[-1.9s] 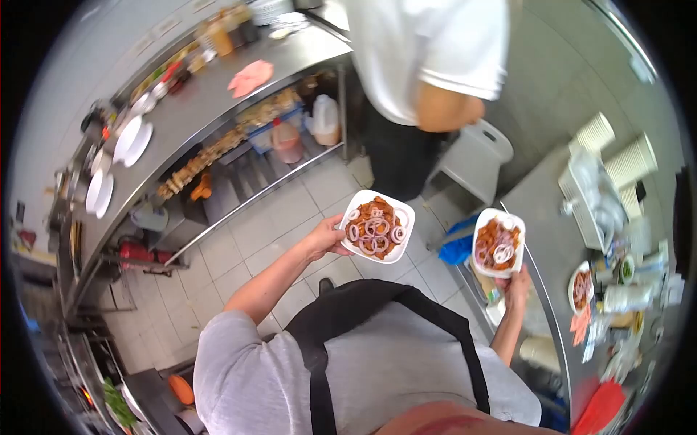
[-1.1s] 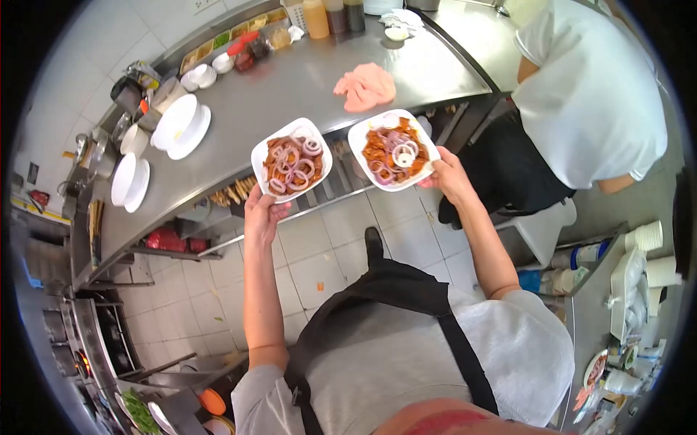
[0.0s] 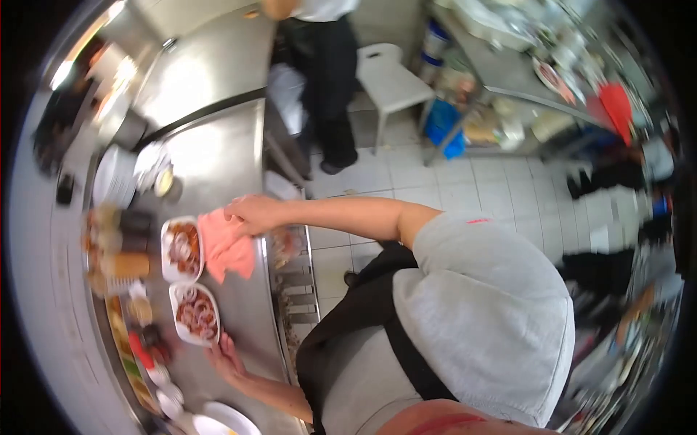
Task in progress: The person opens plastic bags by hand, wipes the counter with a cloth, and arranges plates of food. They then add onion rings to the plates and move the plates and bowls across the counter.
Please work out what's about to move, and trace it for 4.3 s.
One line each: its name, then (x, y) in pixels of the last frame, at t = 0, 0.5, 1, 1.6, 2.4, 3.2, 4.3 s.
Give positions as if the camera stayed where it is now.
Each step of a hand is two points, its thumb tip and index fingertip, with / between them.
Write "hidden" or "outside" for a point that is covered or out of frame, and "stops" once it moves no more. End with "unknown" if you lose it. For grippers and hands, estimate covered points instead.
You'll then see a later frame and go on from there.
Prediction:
square white plate of meat with onion rings: (196, 313) (208, 302) (208, 302) (208, 302) (187, 311) (167, 305) (167, 305)
square white plate of meat heaped with onion rings: (548, 75) (548, 75) (548, 75) (546, 78) (340, 192) (218, 316) (219, 317)
left hand: (210, 335)/(205, 328) (193, 279)/(188, 287) (418, 122)/(397, 89) (426, 149)/(398, 128) (197, 336)/(192, 325) (194, 411)/(189, 401) outside
right hand: (240, 230)/(236, 211) (505, 93)/(505, 96) (554, 89)/(547, 88) (553, 79)/(546, 72) (376, 198)/(360, 187) (228, 291)/(228, 292) (220, 241)/(215, 233)

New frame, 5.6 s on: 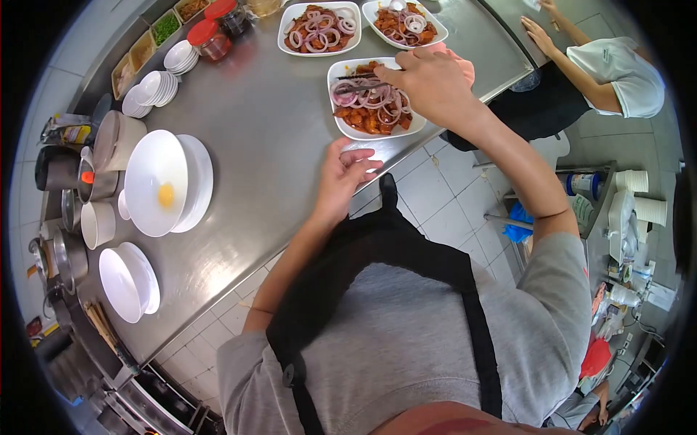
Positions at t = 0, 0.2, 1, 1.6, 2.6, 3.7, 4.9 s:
pink cloth: (457, 63) (457, 63) (457, 63) (457, 63) (457, 63) (457, 63) (439, 70)
dark metal tongs: (362, 82) (364, 85) (428, 16) (422, 0) (406, 1) (82, 173) hidden
left hand: (364, 156)/(354, 135) (360, 155)/(344, 126) (353, 163)/(329, 131) (349, 159)/(334, 134) (344, 156)/(334, 136) (278, 217)/(269, 209) (337, 128)/(332, 116)
right hand: (405, 82)/(388, 70) (416, 81)/(387, 70) (468, 20)/(451, 13) outside outside (63, 176)/(70, 173) (457, 55)/(459, 58)

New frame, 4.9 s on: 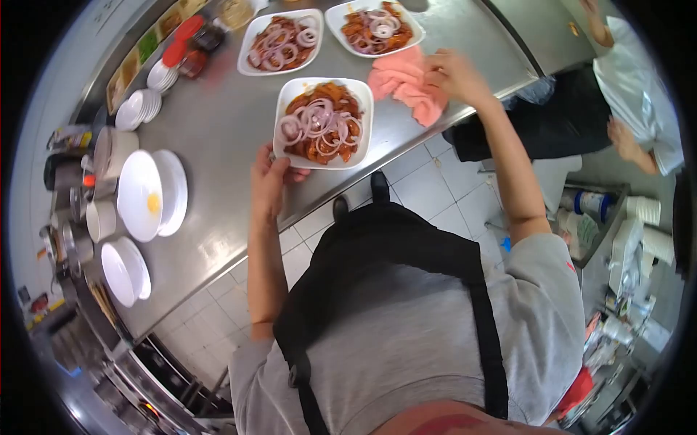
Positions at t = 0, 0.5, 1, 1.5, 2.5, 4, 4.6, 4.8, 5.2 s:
square white plate of meat with onion rings: (281, 42) (281, 42) (281, 42) (281, 42) (281, 42) (281, 42) (287, 43) (273, 56) (237, 157)
square white plate of meat heaped with onion rings: (322, 123) (299, 146) (299, 147) (293, 148) (278, 146) (336, 120) (427, 147) stops
pink cloth: (408, 83) (351, 111) (349, 108) (356, 111) (365, 156) (347, 185) (326, 178) (325, 179) (299, 163)
left hand: (286, 154)/(286, 140) (244, 140)/(255, 136) (245, 144)/(255, 141) (243, 157)/(255, 147) (245, 183)/(259, 175) (292, 119)/(294, 104) (296, 63)/(300, 57) (252, 82)/(258, 80) (193, 183)/(196, 164)
right hand: (430, 64)/(434, 67) (288, 86)/(290, 84) (320, 88)/(323, 86) (342, 90)/(345, 88) (373, 140)/(371, 141) (336, 189)/(344, 183) (309, 177)/(304, 166) (307, 177)/(301, 157) (283, 134)/(278, 129)

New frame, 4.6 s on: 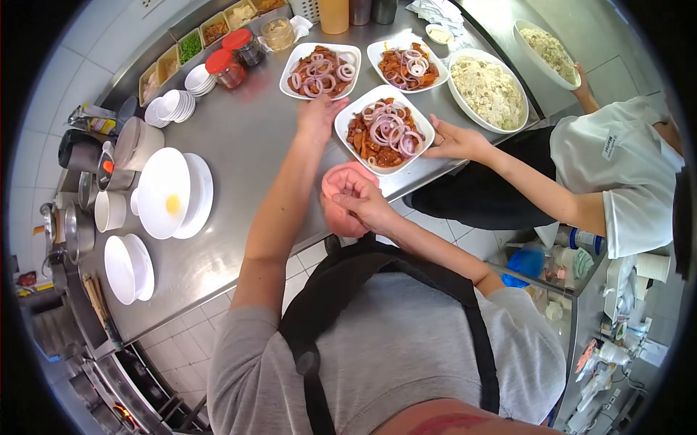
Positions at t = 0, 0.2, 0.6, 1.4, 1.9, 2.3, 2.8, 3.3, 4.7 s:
square white plate of meat with onion rings: (320, 73) (307, 82) (264, 170) (267, 111) (246, 123) (199, 72) (252, 73) (308, 86) hidden
pink cloth: (346, 198) (343, 200) (319, 184) (302, 198) (291, 198) (279, 210) (279, 215) (271, 214) (399, 185)
left hand: (328, 91)/(331, 88) (288, 102)/(292, 103) (218, 187)/(222, 170) (229, 130)/(233, 120) (224, 147)/(228, 141) (165, 116)/(175, 104) (198, 116)/(206, 91) (258, 113)/(262, 91) (392, 77)/(395, 79)
right hand: (334, 194)/(330, 183) (331, 193)/(327, 174) (315, 152)/(311, 147) (313, 197)/(308, 192) (286, 218)/(283, 201) (271, 230)/(266, 219) (276, 230)/(282, 231) (267, 231)/(264, 224) (441, 177)/(435, 172)

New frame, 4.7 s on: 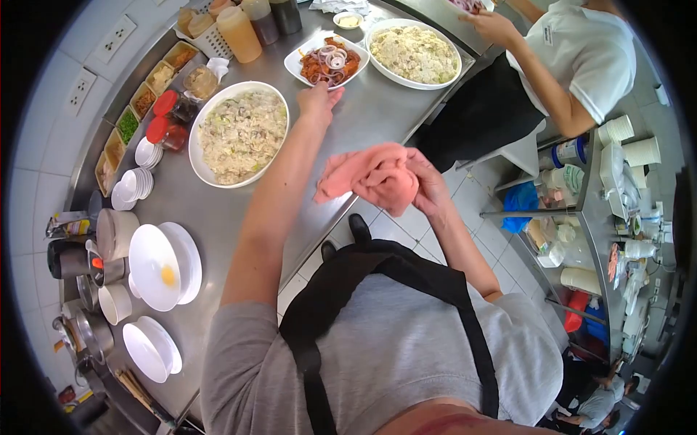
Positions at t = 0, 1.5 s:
square white plate of meat with onion rings: (327, 62) (331, 180)
pink cloth: (370, 177) (382, 140)
left hand: (325, 77)/(329, 78) (290, 147)/(289, 158)
right hand: (407, 154)/(399, 151) (330, 125)/(327, 122)

